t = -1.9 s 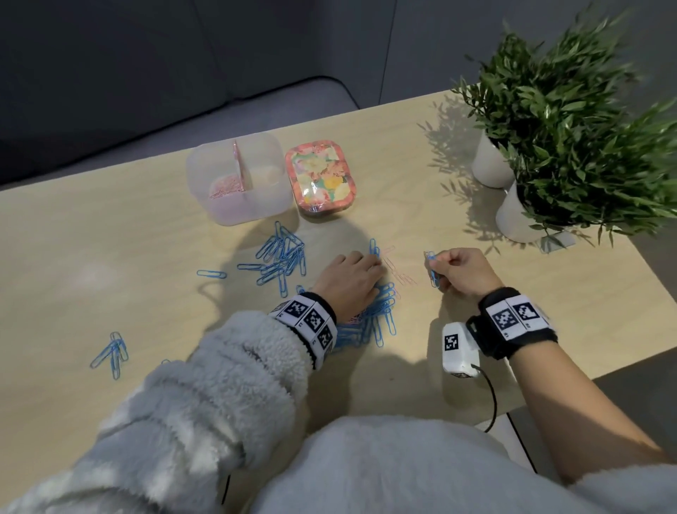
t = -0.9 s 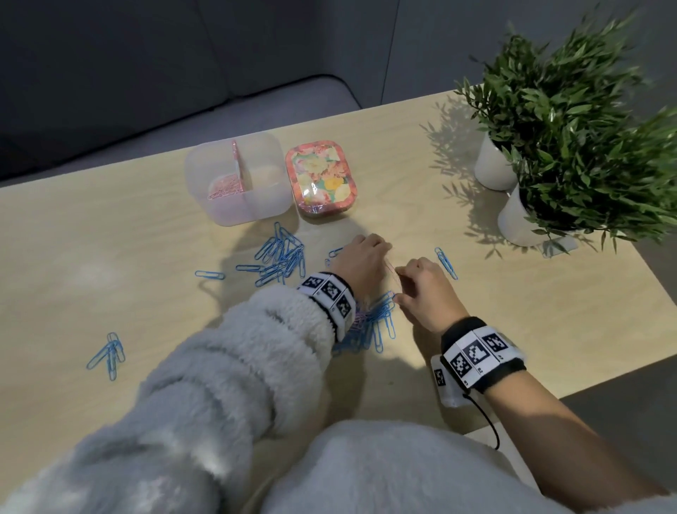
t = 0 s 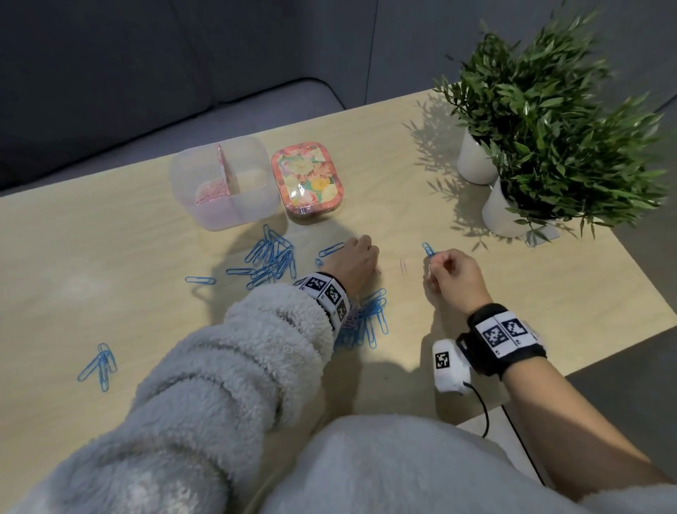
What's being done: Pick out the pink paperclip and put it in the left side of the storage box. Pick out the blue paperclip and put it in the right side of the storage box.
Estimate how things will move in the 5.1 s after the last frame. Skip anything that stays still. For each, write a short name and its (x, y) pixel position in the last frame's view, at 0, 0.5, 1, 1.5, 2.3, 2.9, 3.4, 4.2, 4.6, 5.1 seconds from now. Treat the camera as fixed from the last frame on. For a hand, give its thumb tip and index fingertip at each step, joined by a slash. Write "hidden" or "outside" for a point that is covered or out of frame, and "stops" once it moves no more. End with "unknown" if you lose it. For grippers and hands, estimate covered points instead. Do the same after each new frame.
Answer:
bunch of pink paperclips: (431, 270) (393, 240) (352, 208) (200, 178) hidden hidden hidden hidden hidden hidden
bunch of blue paperclips: hidden hidden (371, 305) (371, 305) (379, 302) (413, 260) stops
left hand: (362, 257)/(369, 254) (341, 237)/(348, 233) (193, 172)/(201, 168) (168, 197)/(182, 190) (320, 323)/(325, 300) (332, 329)/(333, 313) (322, 327)/(327, 313) (327, 344)/(321, 342) (351, 315)/(347, 303) (369, 305)/(364, 293)
right hand: (437, 267)/(430, 267) (402, 267)/(399, 268) (353, 212)/(351, 216) (191, 145)/(195, 157) (385, 311)/(383, 301) (384, 303)/(389, 301) (398, 306)/(395, 310) (345, 309)/(340, 307) (365, 323)/(362, 316) (383, 322)/(384, 296)

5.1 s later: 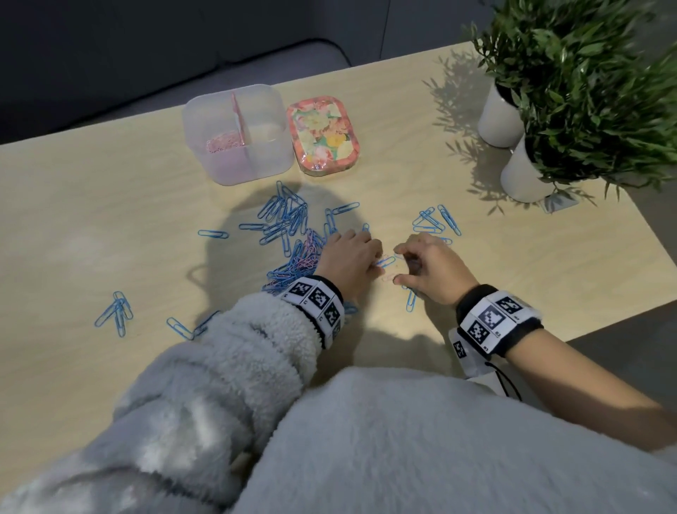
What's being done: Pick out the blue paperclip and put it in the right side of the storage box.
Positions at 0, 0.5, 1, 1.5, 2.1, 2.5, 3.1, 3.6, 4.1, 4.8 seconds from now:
bunch of pink paperclips: (382, 268) (385, 264) (384, 264) (383, 263) (373, 251) (366, 243) (299, 182) (233, 123) hidden hidden
left hand: (383, 264)/(377, 252) (364, 222)/(367, 219) (380, 254)/(379, 239) (365, 249)/(367, 248) (300, 210)/(294, 233) (314, 244)/(301, 245) (272, 208)/(275, 221) (239, 212)/(245, 226) (237, 228)/(225, 224) (259, 253)/(260, 258)
right hand: (395, 282)/(396, 257) (415, 256)/(408, 251) (382, 266)/(382, 253) (396, 263)/(397, 268) (391, 270)/(397, 269) (364, 233)/(357, 232) (342, 246)/(345, 251) (226, 113)/(219, 113) (291, 178)/(279, 183) (350, 236)/(349, 238)

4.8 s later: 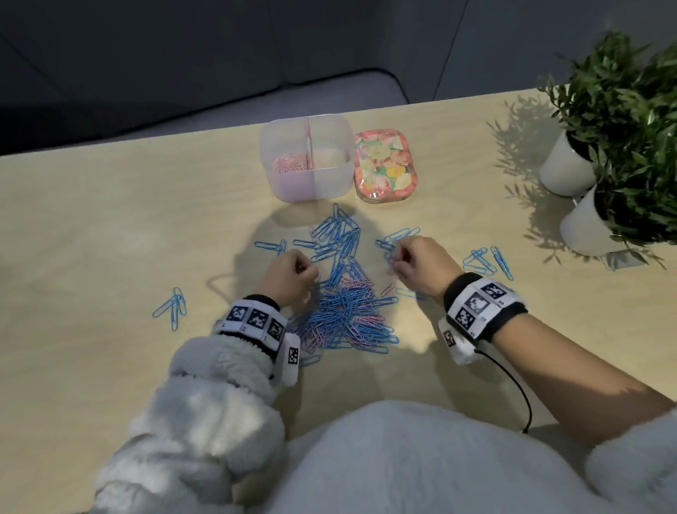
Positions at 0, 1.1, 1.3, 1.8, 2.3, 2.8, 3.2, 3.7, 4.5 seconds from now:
pink paperclip: hidden hidden hidden hidden hidden hidden (312, 274) (327, 266) (335, 271)
left hand: (309, 270)/(311, 275) (310, 224)/(308, 232) (297, 198)/(298, 213) (297, 143)/(292, 149) (357, 279)/(353, 272) (345, 285)/(342, 283) (317, 255)/(322, 264) (321, 257)/(332, 267) (331, 271)/(331, 268)
right hand: (399, 265)/(399, 268) (417, 253)/(417, 255) (399, 264)/(403, 264) (418, 274)/(421, 276) (412, 271)/(408, 269) (393, 293)/(394, 283) (393, 256)/(395, 261) (349, 273)/(357, 268) (367, 280)/(361, 271)

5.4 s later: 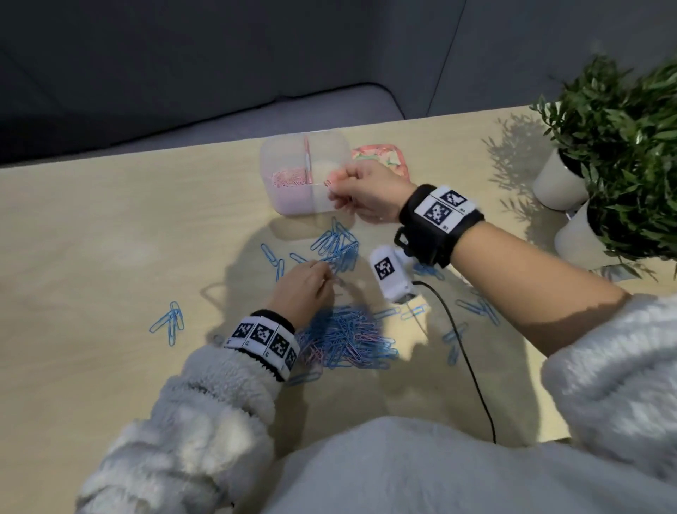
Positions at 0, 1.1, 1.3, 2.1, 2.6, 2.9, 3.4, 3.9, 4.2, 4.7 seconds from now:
bunch of pink paperclips: hidden hidden hidden hidden hidden (400, 317) (400, 317) (412, 332) (435, 306) (458, 323)
left hand: (330, 277)/(326, 281) (310, 223)/(315, 220) (339, 318)/(342, 314) (356, 360)/(350, 349) (375, 333)/(372, 321) (373, 340)/(371, 331) (368, 297)/(369, 292) (380, 309)/(377, 302) (378, 291)/(387, 290) (384, 312)/(380, 306)
right hand: (336, 191)/(333, 188) (412, 316)/(408, 307) (413, 321)/(413, 319) (367, 339)/(371, 329) (410, 322)/(419, 321) (435, 311)/(426, 309) (418, 328)/(412, 314) (420, 325)/(417, 329) (440, 306)/(435, 308) (450, 297)/(450, 314)

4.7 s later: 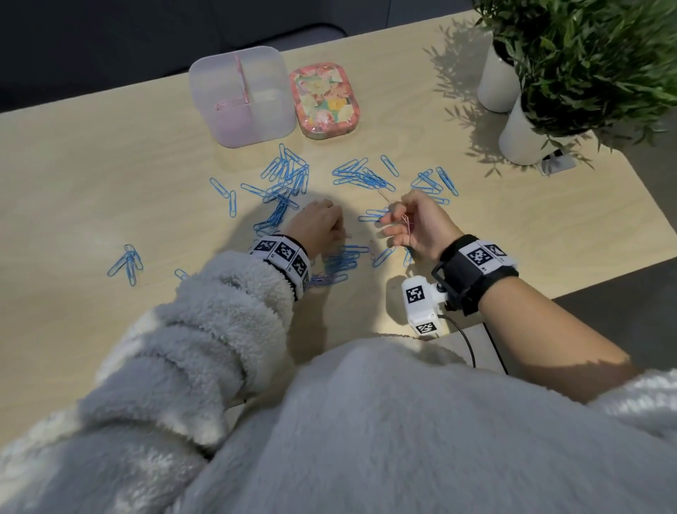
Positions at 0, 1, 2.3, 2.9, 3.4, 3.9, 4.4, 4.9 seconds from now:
bunch of pink paperclips: (406, 223) (385, 200) (331, 155) (237, 88) hidden hidden hidden hidden
left hand: (339, 228)/(336, 224) (327, 242)/(321, 248) (280, 186)/(276, 187) (203, 126)/(215, 120) (231, 96)/(240, 89) (285, 239)/(286, 238) (306, 221)/(299, 217) (303, 198)/(300, 199)
right hand: (399, 202)/(398, 215) (379, 217)/(387, 221) (321, 139)/(316, 135) (231, 49)/(228, 40) (325, 160)/(308, 164) (340, 220)/(334, 221) (353, 257)/(348, 245) (317, 279)/(318, 268)

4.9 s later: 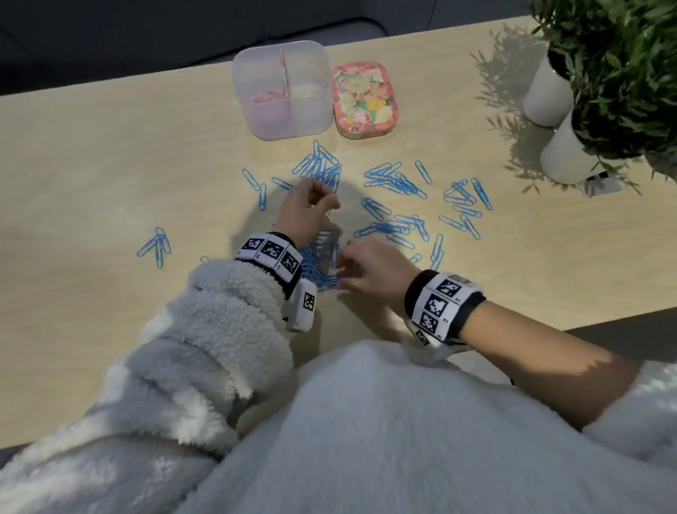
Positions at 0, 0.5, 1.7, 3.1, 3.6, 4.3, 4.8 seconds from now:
bunch of pink paperclips: (345, 277) (345, 277) (392, 237) hidden hidden hidden hidden
left hand: (334, 198)/(331, 199) (336, 249)/(332, 258) (332, 269)/(335, 270) (295, 260)/(295, 262) (254, 236)/(256, 239) (294, 248)/(297, 237) (284, 255)/(286, 253)
right hand: (340, 281)/(341, 269) (391, 233)/(387, 234) (394, 230)/(383, 224) (357, 209)/(342, 209) (324, 212)/(330, 221) (309, 224)/(320, 229) (341, 225)/(332, 225)

